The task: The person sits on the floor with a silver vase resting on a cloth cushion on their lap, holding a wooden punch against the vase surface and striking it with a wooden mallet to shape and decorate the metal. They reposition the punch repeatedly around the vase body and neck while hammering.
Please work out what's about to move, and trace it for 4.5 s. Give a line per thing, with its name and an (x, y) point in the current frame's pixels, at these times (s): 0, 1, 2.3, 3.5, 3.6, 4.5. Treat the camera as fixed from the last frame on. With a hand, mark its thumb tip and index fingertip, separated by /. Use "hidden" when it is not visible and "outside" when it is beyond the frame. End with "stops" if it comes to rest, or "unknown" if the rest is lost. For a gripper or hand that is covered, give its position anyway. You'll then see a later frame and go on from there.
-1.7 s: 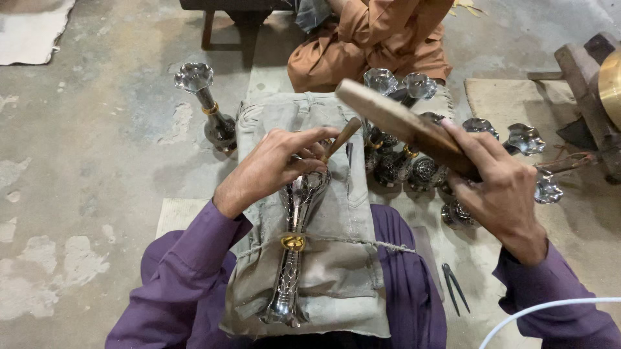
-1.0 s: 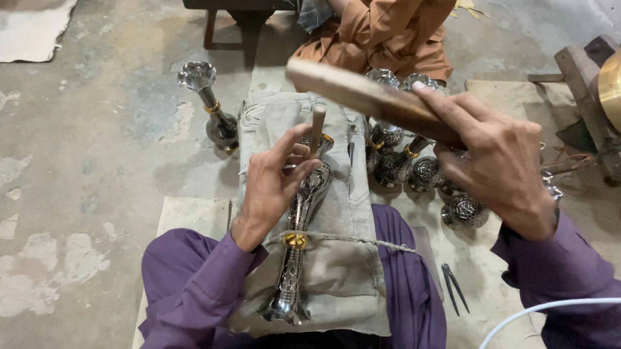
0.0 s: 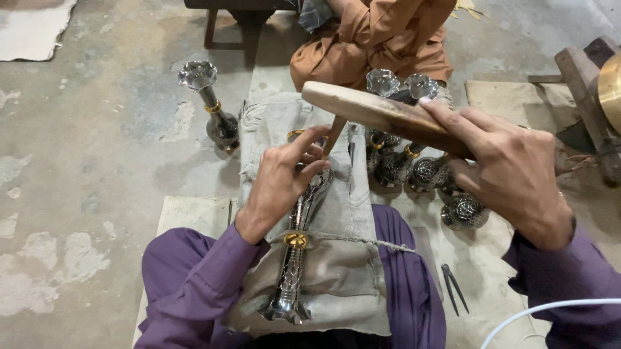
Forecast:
flat wooden mallet: (393, 118) (363, 87) (406, 171) (403, 56) (383, 69) (368, 54)
wooden-handled punch: (332, 138) (297, 135) (338, 141) (309, 134) (307, 134) (294, 131)
left hand: (328, 164)/(329, 126) (312, 159)/(294, 129) (322, 167)/(343, 129) (312, 164)/(305, 125) (312, 166)/(302, 127) (308, 158)/(291, 123)
right hand: (454, 155)/(429, 101) (433, 109)/(399, 66) (434, 196)/(420, 155) (433, 113)/(426, 55) (449, 109)/(431, 57) (436, 107)/(405, 42)

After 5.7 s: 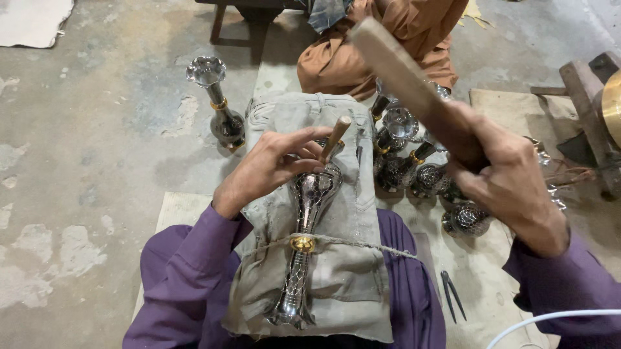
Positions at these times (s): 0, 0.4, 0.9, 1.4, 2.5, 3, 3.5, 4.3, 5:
flat wooden mallet: (422, 99) (405, 89) (454, 181) (430, 291) (444, 336) outside outside (373, 109) (343, 82)
wooden-handled punch: (333, 141) (314, 134) (232, 188) hidden (134, 239) (133, 224) (157, 234) (266, 260) (276, 234)
left hand: (320, 168)/(334, 126) (314, 164)/(311, 124) (247, 209)/(231, 176) (176, 255)/(155, 231) (180, 232)/(152, 212) (184, 233)/(165, 212) (195, 239)/(187, 227) (280, 288)/(270, 248) (286, 265)/(273, 224)
right hand: (458, 155)/(454, 101) (457, 127)/(451, 77) (438, 220)/(437, 195) (398, 300)/(405, 278) (408, 337)/(431, 305) outside outside (361, 161)/(368, 123) (331, 140)/(343, 105)

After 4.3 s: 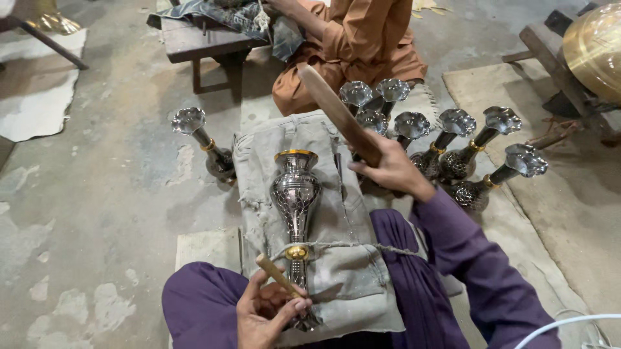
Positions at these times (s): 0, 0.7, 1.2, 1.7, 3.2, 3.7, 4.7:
flat wooden mallet: (342, 116) (307, 100) (397, 159) (367, 178) (387, 150) (393, 149) (393, 171)
wooden-handled punch: (279, 278) (282, 251) (307, 171) (325, 177) (329, 180) (333, 182) (341, 187)
left hand: (298, 302)/(281, 266) (297, 278)/(278, 242) (311, 197)/(301, 160) (316, 199)/(319, 169) (320, 200)/(324, 170) (322, 206)/(330, 173) (320, 209)/(337, 179)
right hand: (342, 166)/(341, 129) (310, 153)/(313, 120) (354, 214)/(361, 203) (390, 206)/(386, 170) (411, 195)/(408, 153) (415, 204)/(406, 162) (417, 207)/(418, 173)

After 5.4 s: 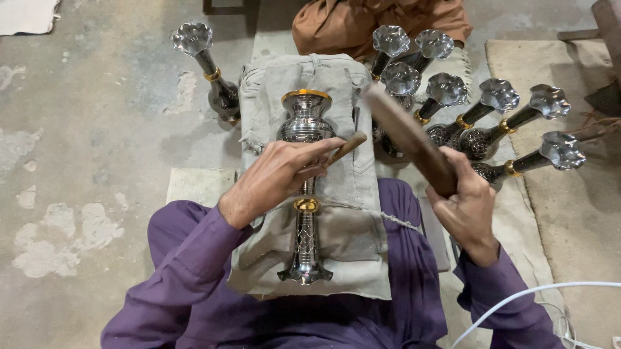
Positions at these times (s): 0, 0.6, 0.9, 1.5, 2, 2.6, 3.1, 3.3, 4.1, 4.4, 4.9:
flat wooden mallet: (412, 141) (431, 133) (414, 164) (258, 306) (359, 167) (435, 108) (443, 109) (439, 105) (402, 80) (404, 59) (412, 56)
wooden-handled punch: (343, 150) (293, 131) (266, 133) (275, 199) (274, 133) (363, 110) (367, 120) (364, 112) (345, 97) (340, 102) (330, 99)
left hand: (326, 174)/(344, 138) (299, 157)/(295, 115) (283, 164)/(268, 124) (300, 222)/(278, 190) (289, 162)/(276, 126) (338, 132)/(364, 100) (343, 140)/(368, 110) (339, 133)/(365, 102) (335, 126)/(339, 90) (332, 131)/(335, 92) (330, 128)/(322, 90)
right hand: (433, 180)/(441, 149) (419, 193)/(428, 174) (356, 231)/(369, 222) (336, 287)/(327, 272) (362, 237)/(365, 204) (431, 167)/(452, 126) (432, 170)/(452, 126) (430, 167)/(449, 121) (453, 125)/(443, 70) (454, 115)/(444, 56) (454, 122)/(461, 59)

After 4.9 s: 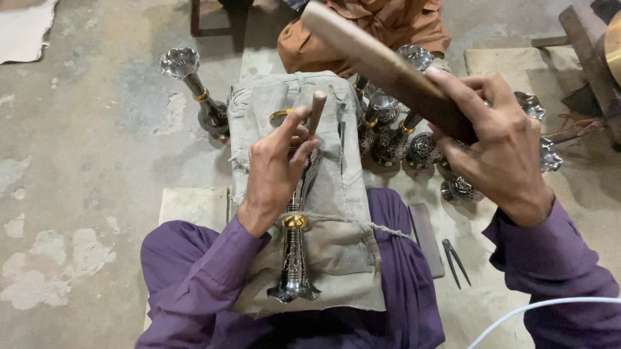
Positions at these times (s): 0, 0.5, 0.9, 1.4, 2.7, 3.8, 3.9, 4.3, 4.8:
flat wooden mallet: (390, 73) (378, 56) (397, 102) (399, 134) (399, 52) (366, 88) (372, 44) (399, 95) (442, 94)
wooden-handled punch: (315, 115) (314, 118) (334, 115) (347, 125) (321, 115) (303, 117) (304, 115) (319, 107) (347, 122)
left hand: (318, 143)/(307, 107) (319, 144)/(308, 110) (323, 144)/(329, 108) (326, 147)/(350, 114) (316, 145)/(311, 106) (310, 140)/(299, 108) (312, 140)/(300, 110) (318, 141)/(313, 105) (321, 148)/(345, 117)
right hand: (435, 132)/(436, 74) (431, 111)/(409, 50) (448, 144)/(432, 94) (421, 178)/(419, 132) (439, 114)/(416, 58) (435, 93)/(401, 51) (436, 96)/(410, 40) (457, 126)/(433, 78) (440, 156)/(443, 107)

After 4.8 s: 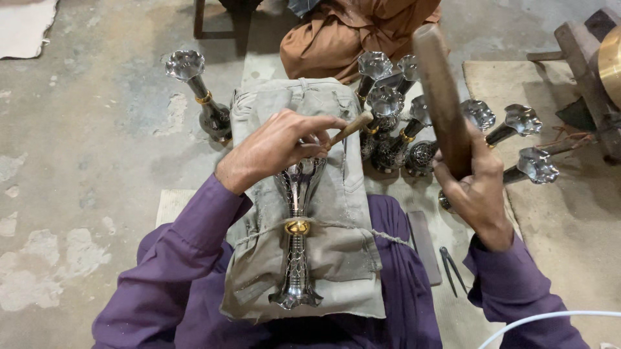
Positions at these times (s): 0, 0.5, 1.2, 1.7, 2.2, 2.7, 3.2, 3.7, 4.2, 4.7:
flat wooden mallet: (444, 105) (421, 114) (385, 75) (458, 115) (420, 165) (396, 176) (402, 159) (404, 126) (389, 109) (371, 160)
wooden-handled punch: (350, 129) (326, 117) (309, 125) (321, 116) (359, 158) (359, 166) (359, 160) (352, 144) (333, 138) (357, 156)
left hand: (324, 154)/(348, 124) (319, 152)/(323, 113) (313, 154)/(304, 119) (320, 149)/(323, 107) (329, 169)/(357, 152) (329, 171)/(359, 158) (328, 166)/(359, 151) (320, 162)/(348, 136) (319, 162)/(326, 128) (331, 168)/(358, 146)
right hand: (441, 165)/(445, 117) (436, 163)/(438, 113) (443, 117)/(428, 71) (427, 193)/(464, 147) (387, 202)/(394, 206) (380, 207)/(386, 210) (386, 202)/(394, 200) (406, 180)/(417, 172) (418, 163)/(423, 135) (398, 200)/(398, 179)

